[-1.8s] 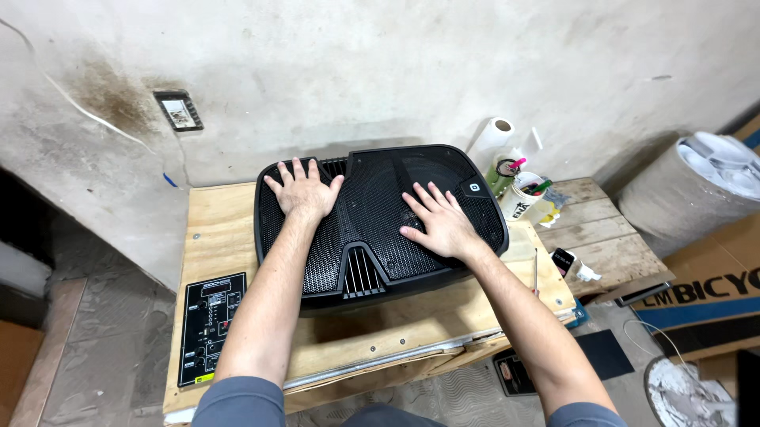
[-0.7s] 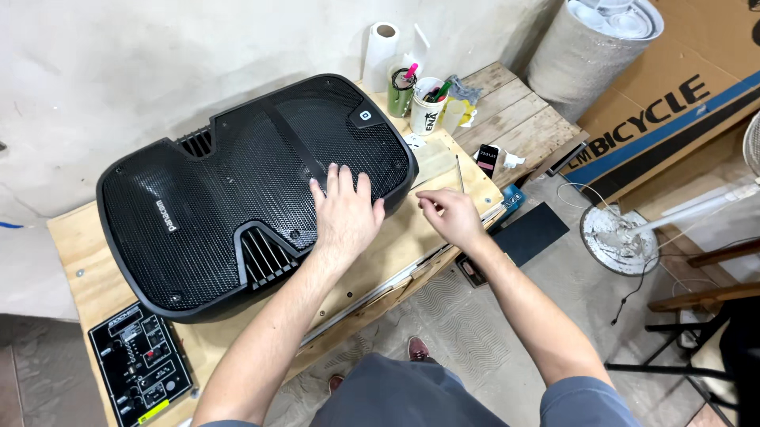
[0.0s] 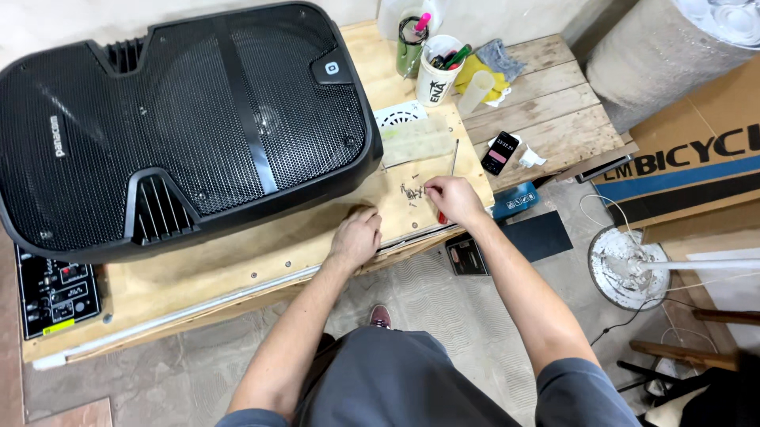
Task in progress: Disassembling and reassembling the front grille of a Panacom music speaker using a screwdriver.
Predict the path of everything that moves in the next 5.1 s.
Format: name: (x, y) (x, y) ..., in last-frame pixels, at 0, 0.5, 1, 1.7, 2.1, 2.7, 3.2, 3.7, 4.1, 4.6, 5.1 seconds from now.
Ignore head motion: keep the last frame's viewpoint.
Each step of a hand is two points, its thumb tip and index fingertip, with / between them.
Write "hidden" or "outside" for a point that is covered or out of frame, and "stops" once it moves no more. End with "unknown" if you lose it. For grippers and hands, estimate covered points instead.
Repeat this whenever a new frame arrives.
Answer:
bunch of small screws: (412, 192) (412, 192) (412, 192) hidden hidden (376, 219) (374, 222) (379, 219) (376, 221) (381, 218) (384, 221)
left hand: (383, 234)/(383, 222) (380, 231)/(380, 224) (380, 220)/(379, 221) (363, 196)/(380, 198) (363, 194)/(381, 199) (359, 196)/(380, 200) (352, 198)/(379, 203) (365, 193)/(387, 195) (361, 197)/(383, 200) (371, 197)/(386, 198) (375, 199)/(390, 203)
right hand: (429, 190)/(424, 185) (417, 178)/(413, 173) (411, 180)/(411, 177) (401, 192)/(400, 183) (399, 196)/(397, 189) (394, 198)/(393, 190) (393, 202)/(393, 191) (394, 202)/(387, 198) (398, 198)/(399, 198) (407, 200)/(408, 199) (411, 207)/(410, 204)

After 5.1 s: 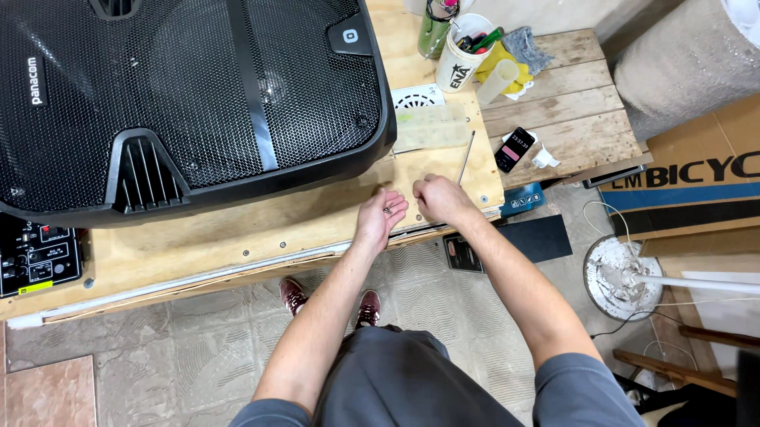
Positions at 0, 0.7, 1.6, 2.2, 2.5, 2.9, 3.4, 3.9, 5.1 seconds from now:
small screw: hidden hidden hidden hidden hidden hidden hidden (416, 155) (376, 122)
left hand: (382, 187)/(397, 192) (378, 187)/(393, 192) (387, 189)/(401, 192) (385, 187)/(401, 191) (383, 186)/(400, 190) (384, 186)/(400, 191) (385, 186)/(403, 192) (413, 155)/(417, 168) (338, 126)/(349, 109)
right hand: (418, 199)/(418, 196) (430, 202)/(425, 199) (435, 188)/(434, 180) (429, 179)/(424, 174) (428, 182)/(427, 179) (441, 182)/(439, 177) (431, 184)/(429, 178) (420, 164)/(412, 157) (378, 129)/(374, 131)

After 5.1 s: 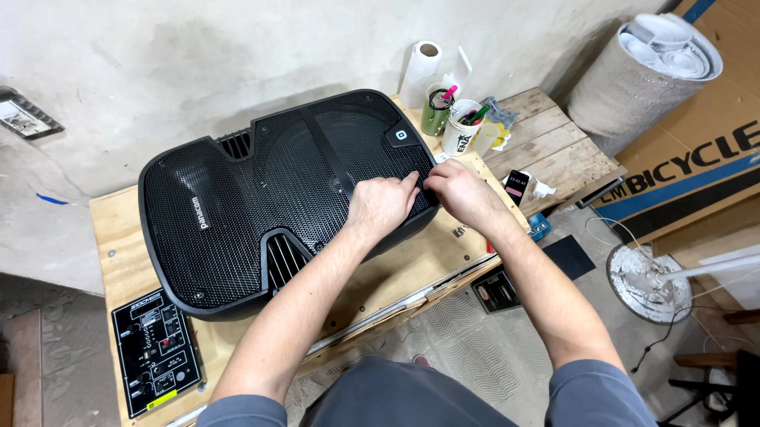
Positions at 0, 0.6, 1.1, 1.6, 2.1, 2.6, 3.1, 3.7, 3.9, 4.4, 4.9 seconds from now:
left hand: (414, 191)/(416, 178) (415, 189)/(416, 177) (415, 188)/(415, 176) (380, 145)/(387, 142) (332, 126)/(355, 128) (330, 107)/(344, 120) (349, 116)/(345, 112) (347, 114)/(342, 112) stops
right hand: (434, 189)/(431, 191) (434, 191)/(426, 186) (429, 189)/(424, 182) (424, 162)/(418, 153) (372, 145)/(367, 145) (371, 96)/(366, 89) (359, 94)/(358, 89) (361, 98)/(357, 92) (361, 99)/(356, 94) (363, 95)/(353, 90) (353, 89)/(350, 88)

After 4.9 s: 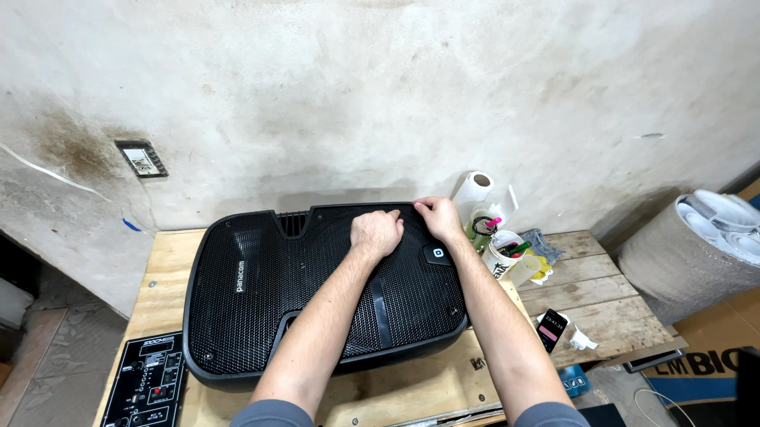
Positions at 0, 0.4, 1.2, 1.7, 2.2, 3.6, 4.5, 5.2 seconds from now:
bunch of small screws: hidden hidden (305, 230) hidden hidden hidden (310, 288) hidden
small screw: (416, 206) (427, 229) stops
small screw: hidden hidden hidden (330, 201) (316, 213) (314, 220) (328, 241) (328, 241)
left hand: (400, 222)/(398, 217) (390, 214)/(389, 215) (290, 206)/(310, 214) (300, 216)/(305, 217) (304, 232)/(309, 227) (299, 239)/(303, 235) (303, 259)/(315, 256) (331, 311)/(338, 306)
right hand: (415, 203)/(412, 201) (419, 192)/(415, 199) (309, 236)/(304, 228) (331, 206)/(329, 197) (317, 213)/(316, 208) (321, 217)/(314, 211) (303, 303)/(302, 292) (353, 362)/(347, 358)

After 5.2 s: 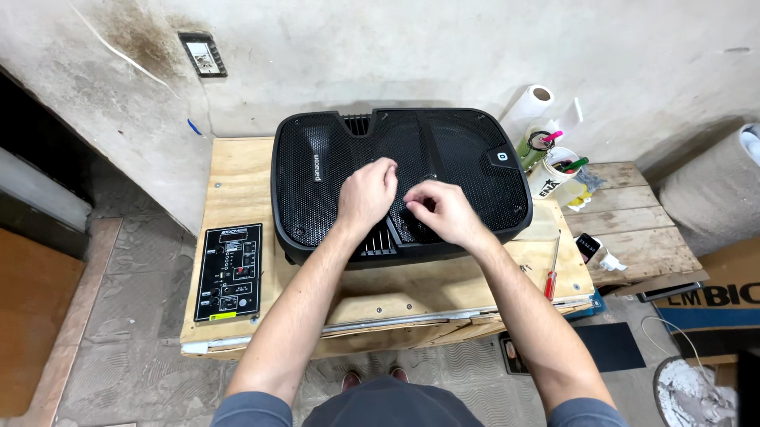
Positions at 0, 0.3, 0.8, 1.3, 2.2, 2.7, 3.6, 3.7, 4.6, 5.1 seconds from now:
small screw: (406, 202) (397, 219) (401, 224) stops
left hand: (391, 166)/(396, 166) (398, 189)/(390, 185) (396, 189)/(391, 184) (394, 187)/(390, 185) (384, 176)/(385, 177) (320, 163)/(331, 166) (289, 170)/(301, 164) (288, 170)/(301, 164) (305, 173)/(307, 168) (298, 168)/(300, 160)
right hand: (411, 203)/(407, 199) (407, 222)/(398, 221) (403, 225)/(401, 222) (406, 226)/(403, 225) (411, 214)/(405, 209) (317, 200)/(316, 189) (302, 232)/(296, 229) (299, 234)/(293, 231) (310, 221)/(300, 209) (318, 168)/(319, 142)

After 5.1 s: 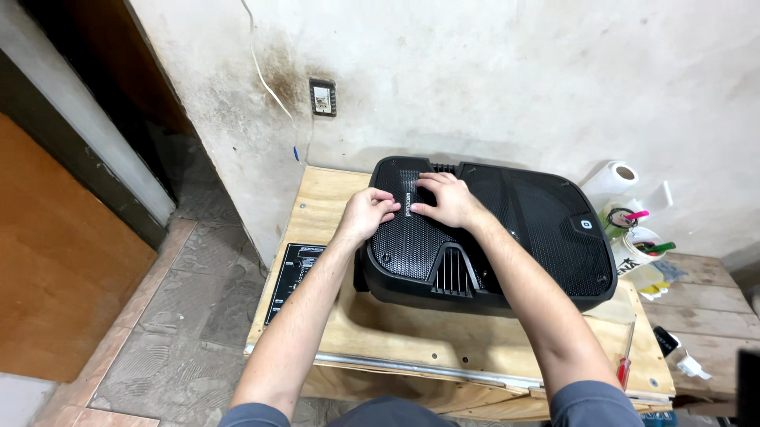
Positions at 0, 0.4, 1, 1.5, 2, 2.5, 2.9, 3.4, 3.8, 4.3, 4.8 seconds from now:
left hand: (392, 203)/(394, 196) (396, 184)/(395, 188) (388, 162)/(392, 160) (386, 162)/(395, 164) (386, 161)/(393, 166) (392, 165)/(397, 164) stops
right hand: (411, 206)/(414, 184) (405, 193)/(405, 166) (406, 193)/(408, 168) unknown

